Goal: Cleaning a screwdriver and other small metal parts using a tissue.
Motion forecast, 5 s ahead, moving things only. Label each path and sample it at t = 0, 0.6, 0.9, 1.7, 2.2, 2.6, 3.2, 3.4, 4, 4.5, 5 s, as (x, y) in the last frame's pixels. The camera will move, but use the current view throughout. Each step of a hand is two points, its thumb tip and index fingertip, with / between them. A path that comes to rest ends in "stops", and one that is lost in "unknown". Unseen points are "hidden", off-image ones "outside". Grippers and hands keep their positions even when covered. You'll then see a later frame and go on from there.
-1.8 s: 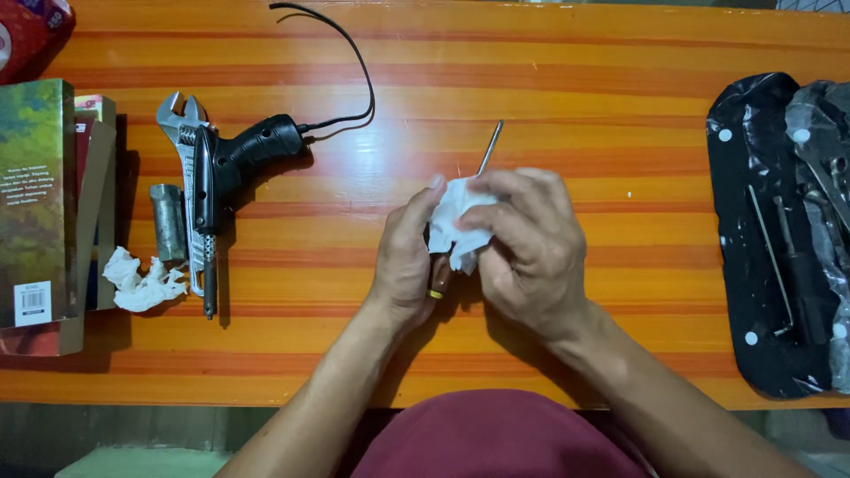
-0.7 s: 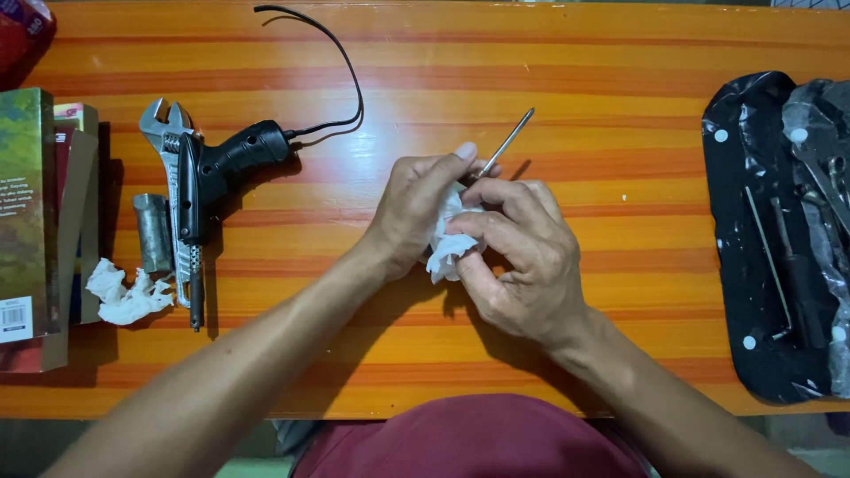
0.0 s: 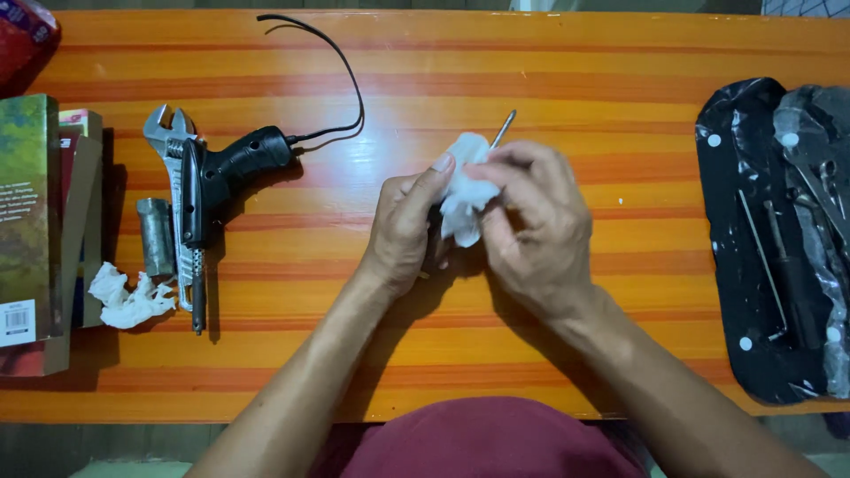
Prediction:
white tissue: (466, 190) (467, 180) (445, 229) (448, 224) (467, 183) (456, 215) (459, 206) (478, 162) (479, 166) (482, 165) (453, 208)
left hand: (440, 161)/(469, 212) (443, 163)/(477, 175) (436, 159)/(470, 177) (427, 163)/(469, 188) (436, 166)/(464, 209) (436, 168)/(469, 197) (441, 168)/(471, 201) (440, 168)/(465, 207) (436, 165)/(464, 209) (442, 169)/(465, 222) (422, 170)/(471, 183)
right hand: (492, 203)/(474, 173) (481, 201)/(471, 173) (453, 251)/(448, 216) (453, 239)/(452, 209) (477, 205)/(471, 177) (464, 237)/(453, 208) (467, 226)/(461, 197) (501, 190)/(478, 154) (502, 190)/(479, 148) (502, 186)/(482, 141) (468, 222)/(442, 199)

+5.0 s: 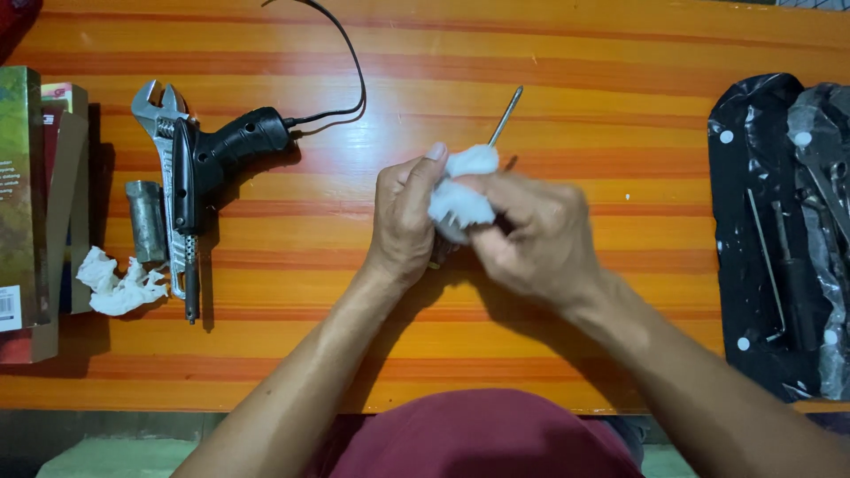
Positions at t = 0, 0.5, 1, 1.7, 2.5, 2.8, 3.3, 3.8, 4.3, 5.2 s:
brown-handled screwdriver: (477, 174) (483, 171) (480, 166) (490, 174) (476, 172) (483, 181) (476, 170) (488, 159) (503, 127) (496, 115)
white tissue: (462, 194) (461, 213) (464, 206) (464, 224) (464, 211) (514, 139) (477, 198) (493, 151) (503, 116) (513, 66)
left hand: (432, 152)/(482, 168) (444, 153)/(480, 174) (449, 155)/(483, 183) (450, 153)/(487, 179) (433, 134)/(481, 158) (480, 171)/(489, 199) (475, 156)/(490, 177) (484, 151)/(504, 162) (499, 119)/(518, 125) (481, 93)/(494, 138)
right hand: (477, 209)/(451, 183) (468, 238)/(464, 205) (472, 220)/(469, 193) (464, 233)/(467, 209) (464, 242)/(468, 203) (503, 158)/(518, 137) (469, 221)/(476, 186) (487, 197)/(489, 159) (500, 153)/(507, 118) (505, 99)/(519, 72)

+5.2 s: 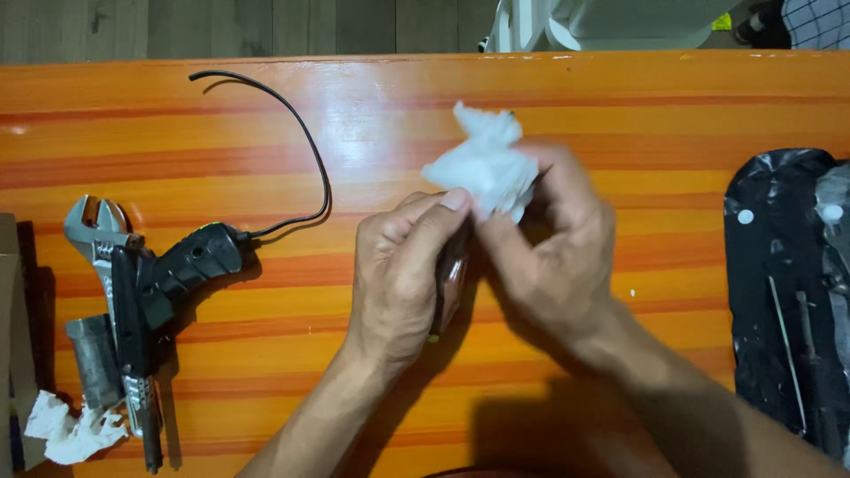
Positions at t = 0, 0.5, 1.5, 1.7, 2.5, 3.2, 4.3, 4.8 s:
brown-handled screwdriver: (471, 222) (477, 295) (453, 298) (452, 292) (453, 286) (441, 272) (458, 263) (455, 267)
white tissue: (486, 167) (501, 232) (441, 326) (438, 305) (442, 271) (431, 353) (454, 324) (458, 309)
left hand: (451, 201)/(471, 244) (463, 258)/(476, 312) (435, 253)/(460, 293) (434, 251)/(452, 295) (434, 247)/(466, 280) (408, 239)/(454, 246) (434, 244)/(473, 246) (440, 251)/(460, 262)
right hand: (479, 204)/(494, 173) (485, 262)/(495, 237) (463, 340)/(446, 318) (477, 329)/(442, 297) (428, 331)/(392, 221) (437, 359)/(436, 330) (450, 334)/(447, 305) (456, 301)/(466, 284)

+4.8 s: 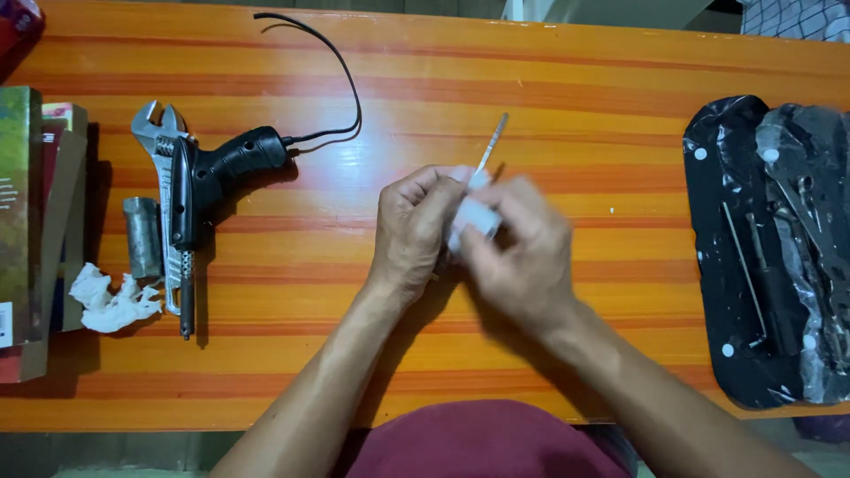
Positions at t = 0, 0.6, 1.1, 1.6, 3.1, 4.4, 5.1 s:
brown-handled screwdriver: (469, 193) (485, 159) (513, 156) (504, 143) (476, 231) (472, 209) (452, 194)
white tissue: (473, 215) (485, 205) (502, 187) (497, 179) (477, 212) (481, 207) (461, 227)
left hand: (458, 174)/(473, 192) (480, 152)/(493, 151) (504, 149)/(514, 138) (497, 135)/(505, 130) (442, 183)/(468, 235) (447, 176)/(478, 219) (440, 200)/(461, 185)
right hand: (472, 208)/(481, 193) (541, 109)/(541, 110) unknown

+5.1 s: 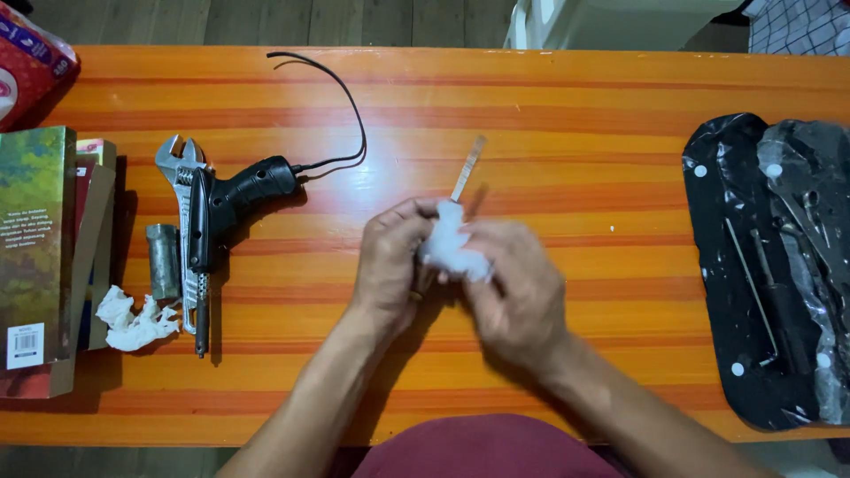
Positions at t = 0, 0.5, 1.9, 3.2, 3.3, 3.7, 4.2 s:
brown-handled screwdriver: (448, 219) (476, 234) (328, 232) (235, 278) stops
white tissue: (453, 246) (516, 197) (398, 308) (332, 263) (367, 258) (520, 248) (721, 278)
left hand: (436, 223)/(454, 210) (467, 244)/(481, 233) (330, 225)/(313, 182) (292, 234)/(288, 204) (339, 230)/(336, 205) (506, 225)/(508, 201) (706, 275)/(702, 240)
right hand: (474, 255)/(475, 240) (556, 193)/(528, 184) (379, 298)/(385, 311) (332, 252)/(300, 234) (363, 245)/(336, 233) (510, 237)/(489, 226) (712, 277)/(711, 252)

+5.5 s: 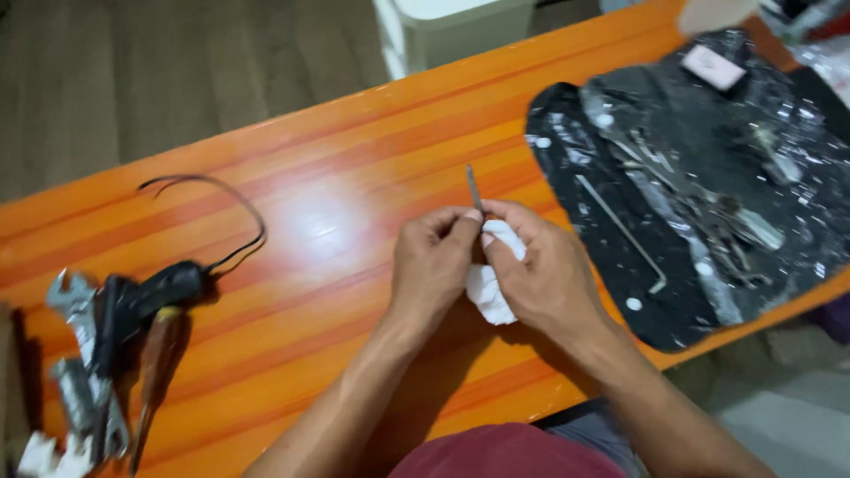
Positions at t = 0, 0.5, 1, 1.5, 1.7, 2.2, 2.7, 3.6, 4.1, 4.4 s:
white tissue: (493, 276) (335, 336) (341, 333) (345, 279) (375, 258) (342, 252) (329, 259) (324, 283) (318, 276) (318, 288)
black screwdriver handle: (478, 256) (402, 272) (326, 288) (328, 249) (313, 258) (324, 259) (325, 268) (317, 265) (323, 258) (318, 251)
thin metal screwdriver shaft: (474, 194) (287, 239) (251, 236) (305, 256) (276, 255) (284, 258) (292, 258) (284, 263) (295, 251) (290, 238)
left hand: (472, 215)/(486, 223) (295, 247)/(319, 258) (253, 248)/(266, 249) (321, 268)/(325, 253) (293, 264)/(300, 248) (305, 267)/(309, 254) (312, 266)/(314, 252) (303, 266)/(309, 253) (305, 265)/(317, 253) (301, 255)/(312, 247)
right hand: (491, 239)/(487, 208) (315, 303)/(305, 241) (313, 313)/(319, 294) (319, 236)/(313, 220) (355, 215)/(348, 205) (343, 270)/(338, 217) (336, 271)/(320, 233) (319, 272)/(310, 246) (313, 267)/(314, 244) (316, 290)/(316, 266)

